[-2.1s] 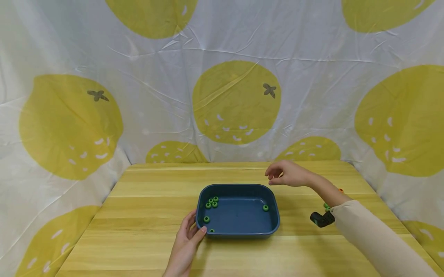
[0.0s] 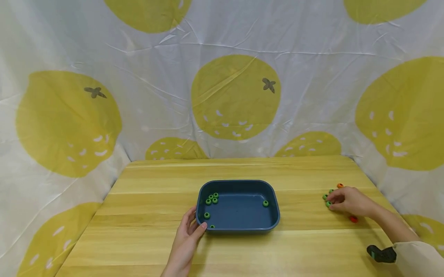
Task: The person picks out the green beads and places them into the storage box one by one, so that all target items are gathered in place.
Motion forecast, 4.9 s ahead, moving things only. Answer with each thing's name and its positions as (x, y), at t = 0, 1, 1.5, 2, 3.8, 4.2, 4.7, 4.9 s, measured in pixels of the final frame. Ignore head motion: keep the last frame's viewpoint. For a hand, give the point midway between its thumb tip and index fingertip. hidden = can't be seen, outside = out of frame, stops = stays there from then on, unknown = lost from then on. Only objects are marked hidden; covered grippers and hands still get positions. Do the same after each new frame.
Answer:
green bead: (328, 204) (317, 192) (304, 187) (290, 182) (243, 182) (230, 187) (221, 203) (221, 203)
right hand: (323, 207) (311, 194) (299, 189) (286, 185) (238, 185) (225, 189) (218, 188) (221, 187)

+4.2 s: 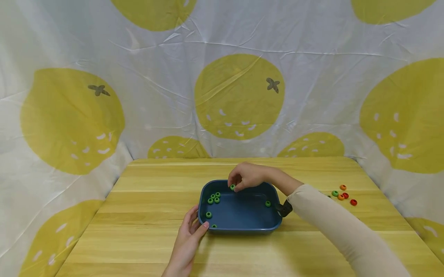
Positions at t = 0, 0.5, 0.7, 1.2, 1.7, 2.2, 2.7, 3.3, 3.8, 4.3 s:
green bead: (233, 187) (223, 203) stops
right hand: (227, 189) (220, 188) (224, 187) (237, 185) (254, 184) (277, 179) (297, 182) (321, 193) (323, 201) (321, 198)

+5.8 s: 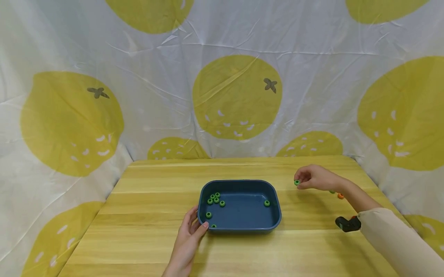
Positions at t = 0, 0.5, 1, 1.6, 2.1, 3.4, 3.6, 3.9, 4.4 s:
green bead: (297, 182) (282, 181) (265, 180) (245, 180) (232, 184) (221, 192) stops
right hand: (293, 186) (278, 185) (261, 184) (242, 184) (229, 187) (251, 183) (258, 182) (267, 180) (286, 179)

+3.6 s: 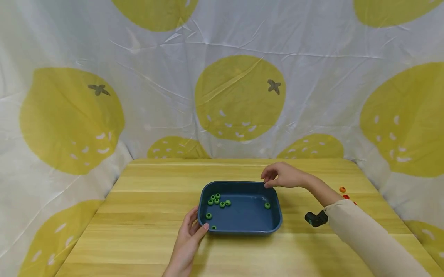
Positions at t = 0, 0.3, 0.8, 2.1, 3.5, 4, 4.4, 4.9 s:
green bead: (333, 193) (333, 193) (333, 193) (333, 193) (325, 185) (309, 181) (296, 180) (287, 179)
right hand: (259, 184) (268, 182) (288, 182) (326, 186) (318, 187) (302, 182) (291, 183) (281, 183)

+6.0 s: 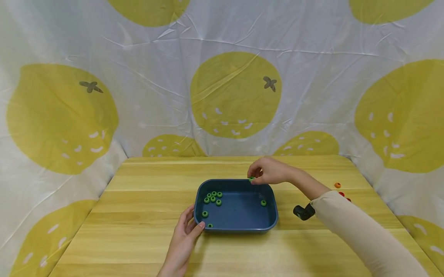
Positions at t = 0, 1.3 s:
green bead: (252, 180) (226, 197)

